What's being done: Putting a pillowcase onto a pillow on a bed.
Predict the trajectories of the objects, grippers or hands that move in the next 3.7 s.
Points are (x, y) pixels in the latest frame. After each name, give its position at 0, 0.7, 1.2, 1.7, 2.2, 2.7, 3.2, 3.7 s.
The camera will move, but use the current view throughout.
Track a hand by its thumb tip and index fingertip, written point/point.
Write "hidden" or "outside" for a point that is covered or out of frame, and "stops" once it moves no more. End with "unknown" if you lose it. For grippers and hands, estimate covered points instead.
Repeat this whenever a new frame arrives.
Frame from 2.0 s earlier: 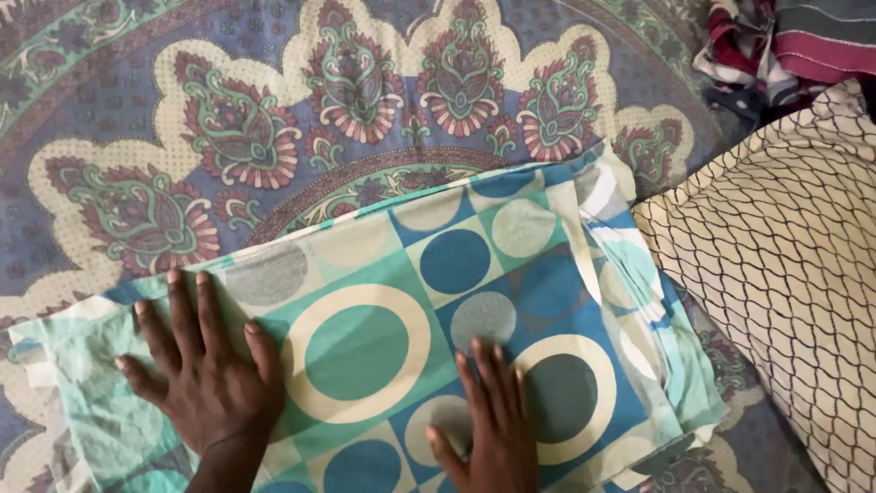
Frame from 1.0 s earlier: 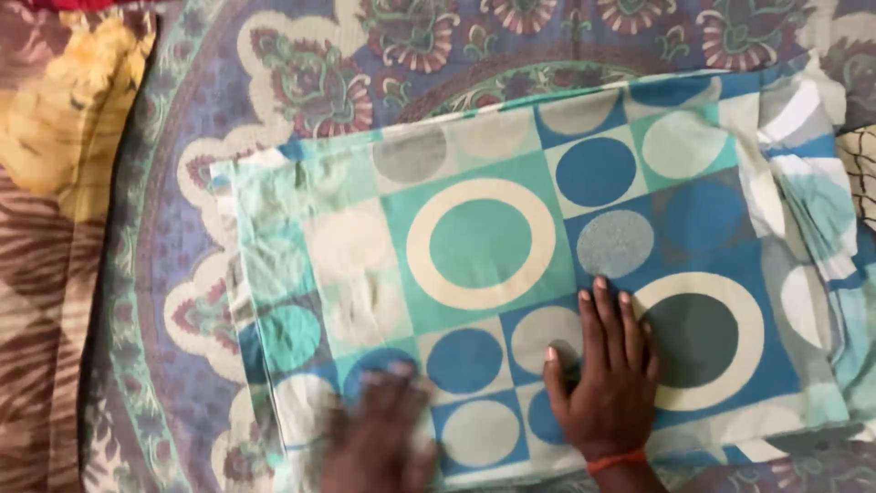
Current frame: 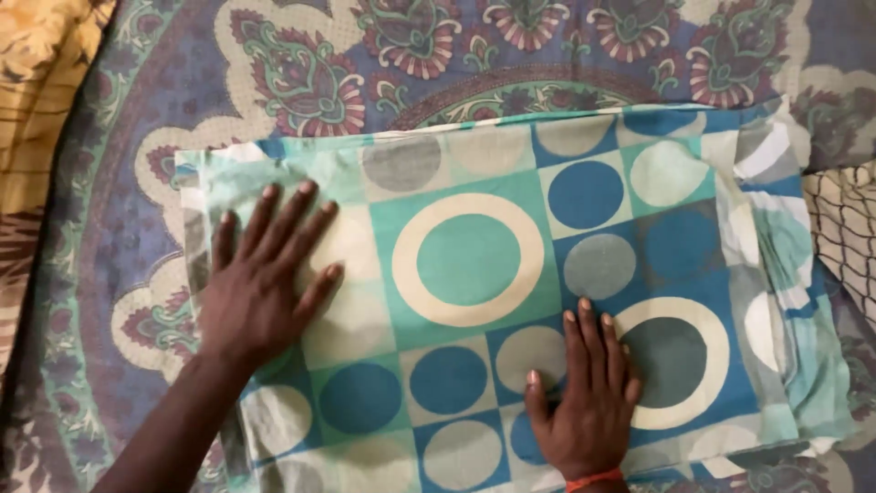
left hand: (339, 269)/(327, 200) (415, 297)/(401, 220) (494, 337)/(479, 274) (484, 352)/(469, 293) (425, 300)/(423, 275) (455, 319)/(435, 274) (462, 324)/(445, 266) (462, 327)/(451, 269)
right hand: (536, 366)/(573, 311) (535, 365)/(576, 309) (548, 387)/(593, 331) (577, 329)/(630, 265) (586, 217)/(633, 137) (655, 213)/(724, 144) (699, 287)/(782, 240) (754, 332)/(780, 324)

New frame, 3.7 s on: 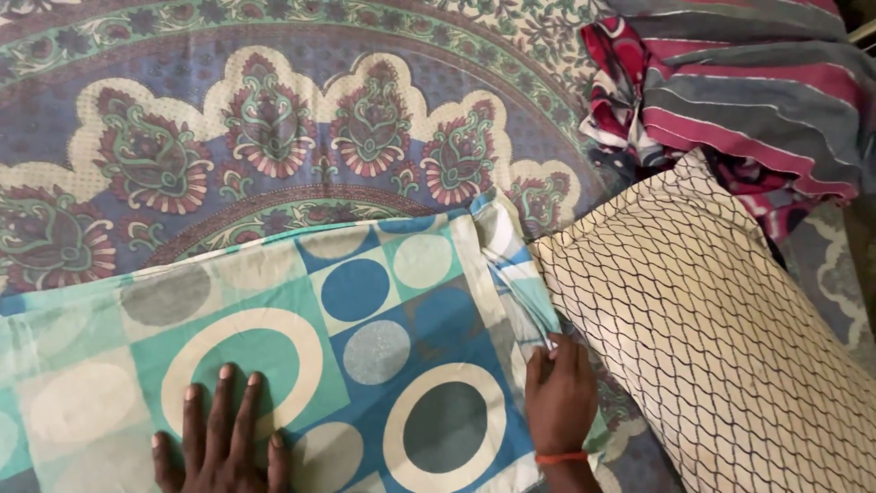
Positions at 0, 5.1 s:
blue and teal circle-patterned pillowcase: (287, 404) outside
right hand: (537, 350)/(552, 337) (564, 328)/(564, 325)

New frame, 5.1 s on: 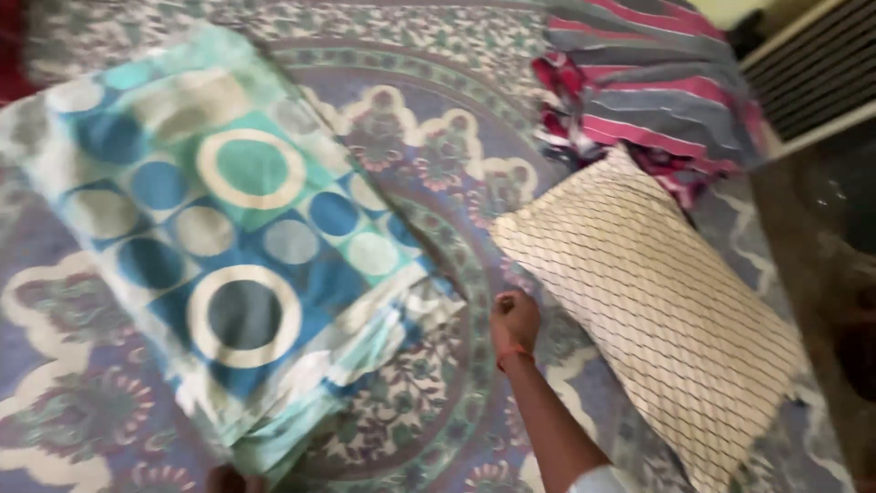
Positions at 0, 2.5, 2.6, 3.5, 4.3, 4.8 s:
cream pillow with black net pattern: (650, 315) hidden hidden (481, 438) (475, 453) (472, 435)

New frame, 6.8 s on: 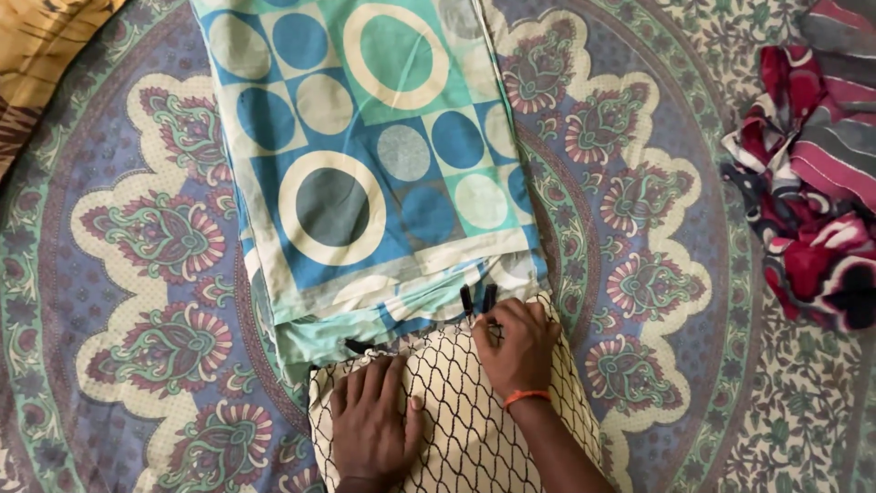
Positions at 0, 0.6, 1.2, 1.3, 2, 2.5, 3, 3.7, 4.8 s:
cream pillow with black net pattern: (454, 425) (458, 466) (461, 455) (460, 450) (469, 463) (474, 468) (473, 463) (453, 424) (451, 454)
left hand: (414, 396)/(398, 353) (435, 397)/(404, 366) (458, 409)/(418, 378) (440, 388)/(410, 380) (383, 392)/(403, 371) (365, 391)/(382, 381) (389, 386)/(399, 385) (362, 366)/(356, 350) (482, 338)/(487, 324)
right hand: (481, 322)/(490, 326) (481, 322)/(486, 321) (460, 342)/(495, 350) (463, 336)/(494, 346) (505, 393)/(517, 388) (506, 395)/(516, 389) (493, 372)/(506, 355) (471, 343)/(493, 335) outside/(481, 414)

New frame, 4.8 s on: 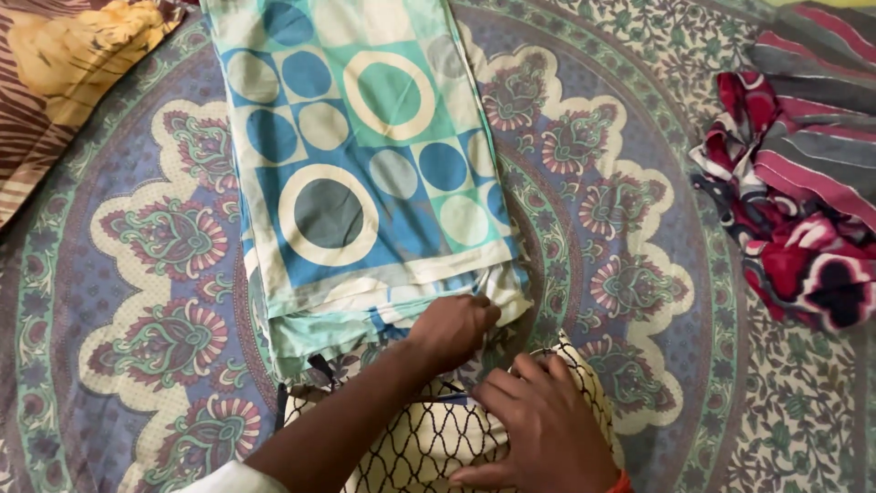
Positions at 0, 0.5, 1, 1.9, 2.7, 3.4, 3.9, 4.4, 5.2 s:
blue and teal circle-patterned pillowcase: (364, 153) (375, 175) (375, 176) (384, 181) (400, 221) stops
cream pillow with black net pattern: (452, 441) (453, 447) (468, 433) (468, 434) (468, 434) (462, 438) (454, 433) (448, 435) (444, 420)
left hand: (483, 335)/(487, 323) (494, 356)/(496, 358) (491, 351)/(492, 353) (312, 382)/(305, 381) (316, 455)/(315, 452) (405, 347)/(408, 326) (418, 350)/(420, 342) (418, 364)/(428, 360) (404, 332)/(407, 322)
right hand: (452, 483)/(480, 395) (503, 380)/(513, 349) (538, 307)/(542, 326) (578, 340)/(560, 354) (595, 387)/(584, 384) (415, 407)/(425, 346) (423, 421)/(432, 361) (425, 426)/(430, 370) (438, 426)/(439, 384)

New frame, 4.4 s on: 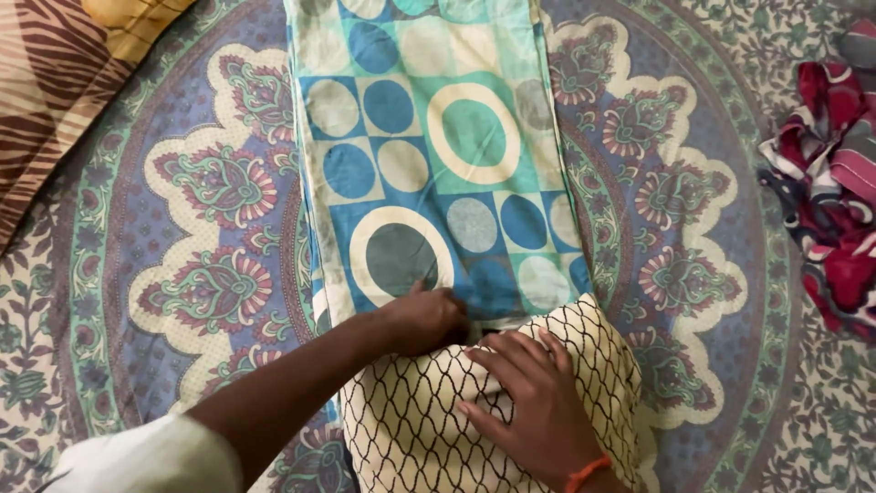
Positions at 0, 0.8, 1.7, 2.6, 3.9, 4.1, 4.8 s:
blue and teal circle-patterned pillowcase: (438, 186) (441, 187) (424, 185) (427, 215) (438, 231) (439, 235) (441, 249)
cream pillow with black net pattern: (486, 414) (490, 401) (523, 449) stops
left hand: (453, 339)/(462, 336) (443, 307)/(446, 297) (342, 358)/(329, 322) (325, 423)/(301, 399) (355, 446)/(351, 424) (352, 442)/(341, 417) (350, 453)/(343, 441)
right hand: (465, 403)/(472, 348) (477, 404)/(479, 362) (612, 310)/(608, 296) (603, 336)/(596, 311) (603, 358)/(605, 330) (606, 359)/(613, 334) (627, 381)/(623, 345)

